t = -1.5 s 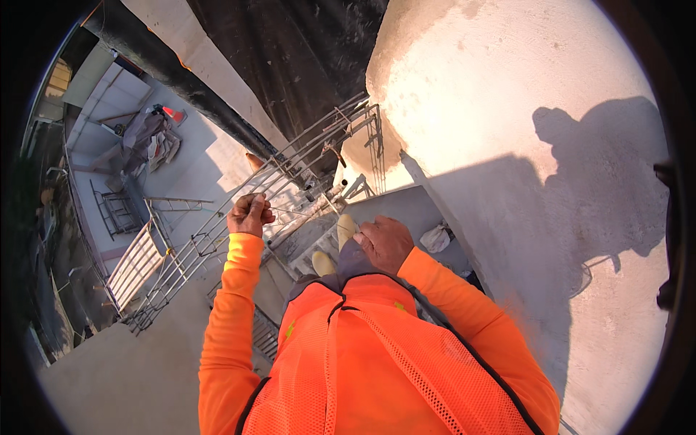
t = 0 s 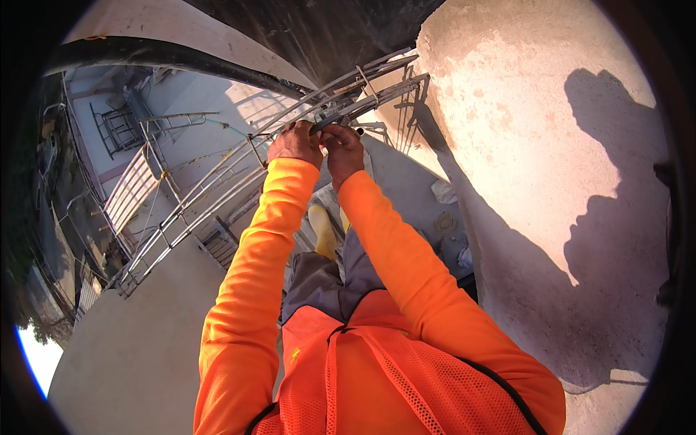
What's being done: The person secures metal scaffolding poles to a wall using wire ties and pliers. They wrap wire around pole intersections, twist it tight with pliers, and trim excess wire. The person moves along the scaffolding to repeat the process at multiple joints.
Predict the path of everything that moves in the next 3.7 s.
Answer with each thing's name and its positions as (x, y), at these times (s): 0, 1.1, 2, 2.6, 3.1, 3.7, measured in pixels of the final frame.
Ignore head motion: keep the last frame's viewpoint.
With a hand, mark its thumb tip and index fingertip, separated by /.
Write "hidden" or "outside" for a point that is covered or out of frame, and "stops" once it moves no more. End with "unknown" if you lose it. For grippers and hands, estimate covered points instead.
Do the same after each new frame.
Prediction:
long-handled metal pliers: (350, 124) (350, 124) (350, 124) (354, 127) (390, 125) (346, 180)
bundle of thin wire ties: hidden hidden hidden (340, 156) (388, 147) (357, 217)
left hand: (315, 133)/(310, 127) (316, 136)/(316, 123) (324, 125)/(318, 128) (323, 123)/(313, 130) (337, 120)/(328, 126) (322, 112)/(317, 132)
right hand: (322, 137)/(320, 129) (323, 131)/(320, 136) (326, 144)/(329, 136) (349, 133)/(359, 120) (392, 131)/(405, 125) (354, 210)/(343, 197)

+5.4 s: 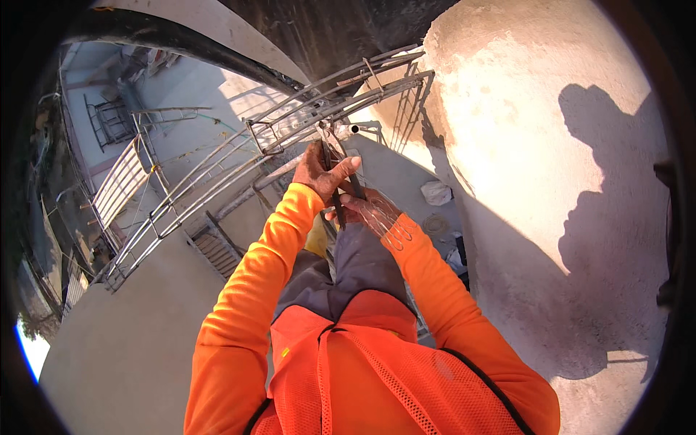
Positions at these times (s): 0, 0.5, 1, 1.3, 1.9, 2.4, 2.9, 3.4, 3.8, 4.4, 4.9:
long-handled metal pliers: (339, 174) (327, 172) (331, 163) (334, 171) (329, 176) (342, 170) (343, 173) (313, 198) (268, 234) (260, 283) (257, 140)
bundle of thin wire ties: (383, 223) (355, 236) (337, 230) (373, 206) (371, 211) (379, 210) (386, 209) (357, 235) (323, 244) hidden hidden
left hand: (358, 159)/(328, 147) (341, 164)/(334, 154) (343, 154)/(331, 163) (357, 155)/(337, 155) (343, 153)/(351, 153) (355, 146)/(347, 160) (352, 135)/(352, 140) (317, 179)/(302, 186) (279, 218)/(261, 207) (226, 274)/(222, 260) (203, 296)/(206, 285)
right hand: (345, 194)/(331, 186) (330, 195)/(315, 194) (331, 202)/(332, 196) (336, 206)/(326, 206) (332, 199)/(319, 209) (345, 202)/(349, 215) (356, 191)/(344, 207) (341, 261)/(342, 249) (296, 273)/(295, 237) (266, 286)/(260, 266) (238, 146)/(246, 136)

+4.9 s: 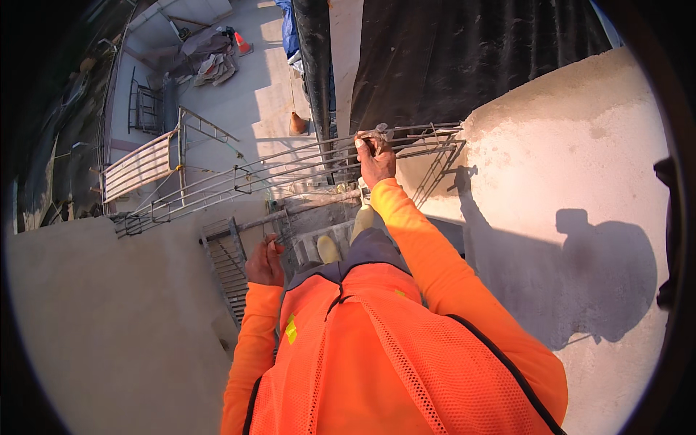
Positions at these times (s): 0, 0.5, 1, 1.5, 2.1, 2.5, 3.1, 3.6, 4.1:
long-handled metal pliers: (373, 141) (351, 169) (350, 156) stops
bundle of thin wire ties: hidden hidden (426, 215) (444, 179) (446, 174) (449, 169) (448, 171) (441, 153) (431, 144)
left hand: (270, 243)/(275, 237) (320, 205)/(322, 195) (412, 179)/(409, 181) (426, 152)/(421, 131) (436, 146)/(434, 144) (413, 161)/(424, 156) (424, 151)/(415, 140) (424, 181)/(426, 169) (428, 137)/(422, 138)
right hand: (356, 142)/(358, 139) (343, 180)/(346, 168) (413, 205)/(403, 201) (426, 161)/(425, 153) (423, 155)/(425, 150) (429, 153)/(425, 152) (429, 154)/(428, 155) (434, 148)/(429, 157) (432, 149)/(431, 153)

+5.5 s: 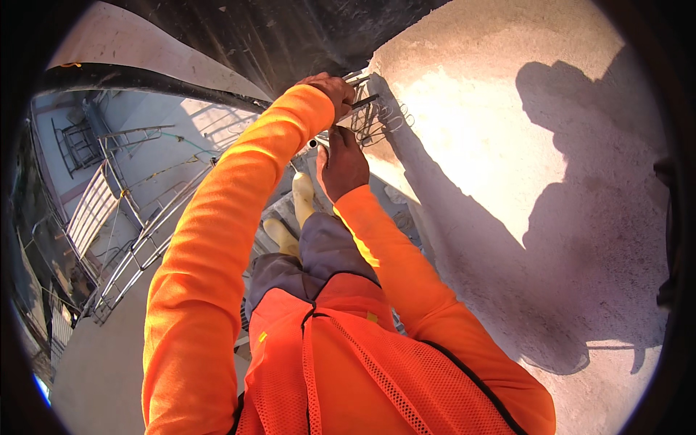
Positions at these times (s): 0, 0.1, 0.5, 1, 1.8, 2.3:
bundle of thin wire ties: (375, 123) (374, 121) (346, 136) (349, 137) (346, 143) (348, 134)
left hand: (347, 109)/(343, 106) (343, 113)/(342, 106) (324, 110)/(322, 97) (326, 131)/(327, 117) (327, 130)/(326, 118) (318, 134)/(326, 118)
right hand: (322, 149)/(327, 134) (328, 144)/(334, 132) (350, 110)/(342, 101) (348, 121)/(355, 120) (336, 130)/(333, 129) (329, 135)/(325, 139)

